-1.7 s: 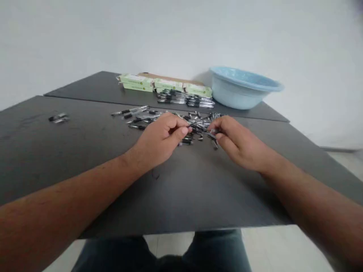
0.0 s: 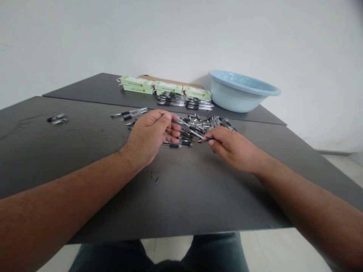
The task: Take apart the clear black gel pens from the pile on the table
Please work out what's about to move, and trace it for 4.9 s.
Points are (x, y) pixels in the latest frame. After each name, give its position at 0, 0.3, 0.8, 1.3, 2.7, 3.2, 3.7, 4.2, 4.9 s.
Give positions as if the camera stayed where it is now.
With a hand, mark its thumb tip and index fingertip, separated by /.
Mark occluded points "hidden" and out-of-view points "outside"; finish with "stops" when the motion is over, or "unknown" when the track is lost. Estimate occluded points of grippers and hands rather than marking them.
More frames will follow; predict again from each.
clear black gel pen: (206, 139) (206, 139) (200, 144) (201, 146) (205, 145) (204, 145) (201, 146) stops
thin ink refill: (184, 126) (187, 127) (192, 143) hidden hidden hidden hidden hidden hidden
left hand: (174, 115)/(178, 120) (176, 116)/(179, 121) (195, 154)/(201, 141) (189, 149)/(189, 149) stops
right hand: (211, 143)/(204, 141) (211, 142)/(204, 141) (207, 148)/(202, 145) (205, 150)/(200, 146) (210, 150)/(206, 142) (209, 149)/(205, 143) (208, 148)/(204, 145) (208, 150)/(205, 146) (206, 150)/(204, 149)

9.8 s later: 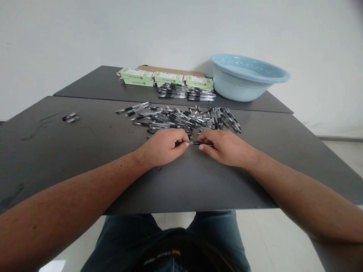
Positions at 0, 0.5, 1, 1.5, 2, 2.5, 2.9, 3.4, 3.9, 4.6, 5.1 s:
clear black gel pen: (202, 143) (200, 139) (212, 127) (206, 130) (206, 135) (205, 136) (204, 133) (199, 137) (197, 138) (203, 140) (198, 140)
small silver pen tip: hidden hidden (199, 134) (199, 134) (195, 140) (193, 141) (186, 132) (188, 136) (189, 138) (190, 140) (191, 140)
left hand: (186, 144)/(186, 145) (187, 145)/(188, 142) (185, 143)/(188, 138) (185, 143)/(187, 140) (189, 144)/(196, 136) (190, 142)/(193, 142) (184, 134)/(185, 132) (187, 138)/(187, 136) (187, 140)/(188, 138) (188, 141)/(189, 139) (189, 142)/(189, 140)
right hand: (202, 147)/(199, 143) (204, 143)/(201, 143) (209, 133)/(207, 129) (202, 135)/(202, 133) (199, 140)/(201, 140) (192, 145)/(199, 144) (207, 135)/(202, 136) (203, 139)/(199, 139) (200, 141)/(194, 140) (201, 144)/(200, 139) (201, 144)/(200, 144)

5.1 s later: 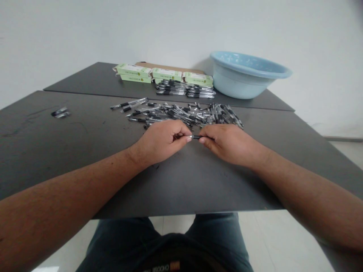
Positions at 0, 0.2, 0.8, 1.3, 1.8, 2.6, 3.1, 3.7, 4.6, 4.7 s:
clear black gel pen: (199, 137) (198, 137) (201, 136) (198, 137) (198, 138) (198, 138) (210, 121) (215, 130) (216, 124) (210, 129)
clear pen cap with black clip: hidden hidden hidden hidden hidden hidden (214, 135) (214, 136) (204, 130) (197, 135)
left hand: (188, 139)/(189, 137) (188, 139)/(190, 137) (186, 137)/(187, 137) (187, 137)/(188, 138) (186, 138)/(187, 138) (185, 138)/(187, 138) (186, 136)/(188, 117) (183, 135)/(187, 121) (186, 137)/(190, 133) (190, 141)/(194, 137)
right hand: (201, 141)/(200, 141) (201, 141)/(200, 142) (203, 140)/(200, 136) (202, 141)/(199, 142) (201, 142)/(198, 141) (200, 142)/(196, 141) (213, 127)/(210, 126) (215, 137)/(217, 133) (213, 133)/(203, 126) (208, 138)/(197, 126)

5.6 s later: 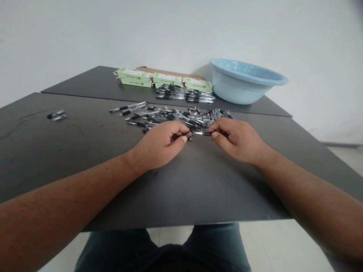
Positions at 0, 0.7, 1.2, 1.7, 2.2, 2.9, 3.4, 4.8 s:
clear black gel pen: (209, 134) (203, 139) (202, 137) (201, 140) (200, 141) (221, 114) (208, 89) hidden
clear pen cap with black clip: (188, 135) (190, 139) (192, 137) (192, 140) (194, 141) hidden hidden hidden
left hand: (184, 139)/(188, 137) (188, 141)/(194, 137) (188, 140)/(188, 139) (188, 142)/(188, 143) (189, 143)/(192, 139) (184, 138)/(188, 130) (185, 142)/(190, 135) (186, 143)/(190, 141)
right hand: (215, 136)/(210, 135) (210, 140)/(204, 137) (209, 140)/(202, 137) (207, 142)/(201, 139) (205, 144)/(199, 141) (219, 117)/(216, 115) (208, 92)/(210, 91) (245, 109)/(239, 106)

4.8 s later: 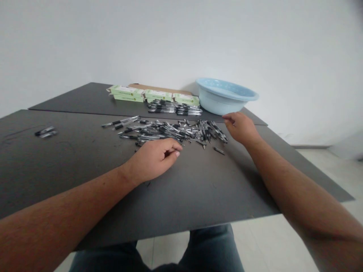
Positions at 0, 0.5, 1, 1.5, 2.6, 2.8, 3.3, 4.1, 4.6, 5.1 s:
clear black gel pen: (222, 136) (222, 136) (223, 135) (200, 144) (189, 147) (188, 149) stops
left hand: (177, 153)/(180, 151) (176, 155)/(179, 150) (177, 155)/(180, 150) (176, 150)/(177, 134) (175, 149)/(176, 148) stops
right hand: (227, 121)/(222, 118) (221, 139)/(222, 133) (228, 138)/(224, 134) (218, 145)/(208, 147) (200, 150)/(199, 146) (197, 153)/(195, 154) (195, 154)/(193, 150) (196, 153)/(193, 154) stops

